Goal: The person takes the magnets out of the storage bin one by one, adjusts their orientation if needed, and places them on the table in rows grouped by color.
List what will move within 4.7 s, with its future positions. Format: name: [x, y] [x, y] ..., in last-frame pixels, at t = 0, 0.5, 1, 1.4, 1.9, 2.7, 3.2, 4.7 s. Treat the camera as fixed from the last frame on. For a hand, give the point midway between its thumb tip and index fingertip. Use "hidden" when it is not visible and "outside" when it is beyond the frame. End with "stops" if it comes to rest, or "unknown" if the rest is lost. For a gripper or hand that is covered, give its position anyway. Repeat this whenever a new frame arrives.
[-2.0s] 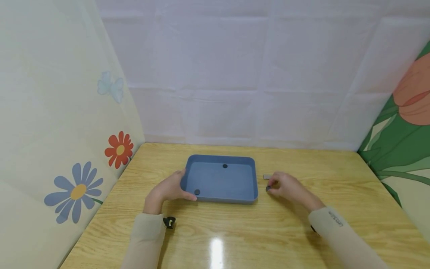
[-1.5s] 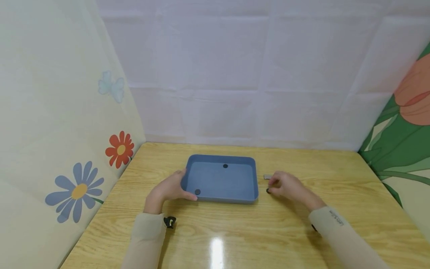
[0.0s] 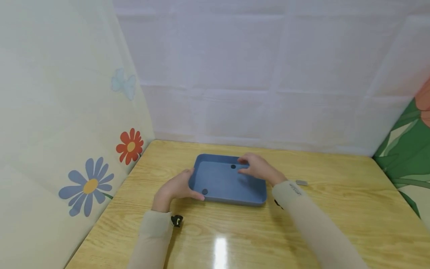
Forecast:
round black magnet: [233, 167] [233, 167] [233, 167] [236, 170] [237, 171] [240, 169] [246, 169] [275, 174]
right hand: [230, 167] [225, 169] [223, 171] [226, 172] [228, 174] [230, 171] [236, 172] [265, 175]

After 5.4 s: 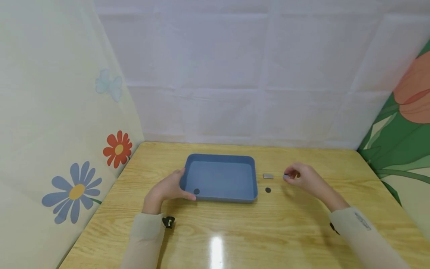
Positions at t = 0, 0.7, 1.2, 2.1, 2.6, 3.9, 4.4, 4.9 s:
round black magnet: [286, 176] [286, 186] [284, 189] stops
right hand: [277, 178] [277, 188] [275, 192] [274, 180] [246, 173] [195, 186] [189, 192] [189, 192]

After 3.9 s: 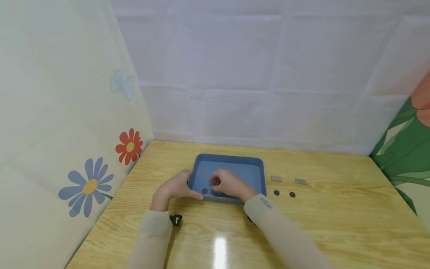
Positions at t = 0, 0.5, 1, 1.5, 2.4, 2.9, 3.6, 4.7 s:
round black magnet: [204, 191] [204, 191] [205, 190] [213, 181] [234, 172] [258, 170] [300, 175] [308, 195]
right hand: [203, 186] [197, 191] [197, 192] [205, 183] [225, 174] [250, 173] [291, 176] [299, 197]

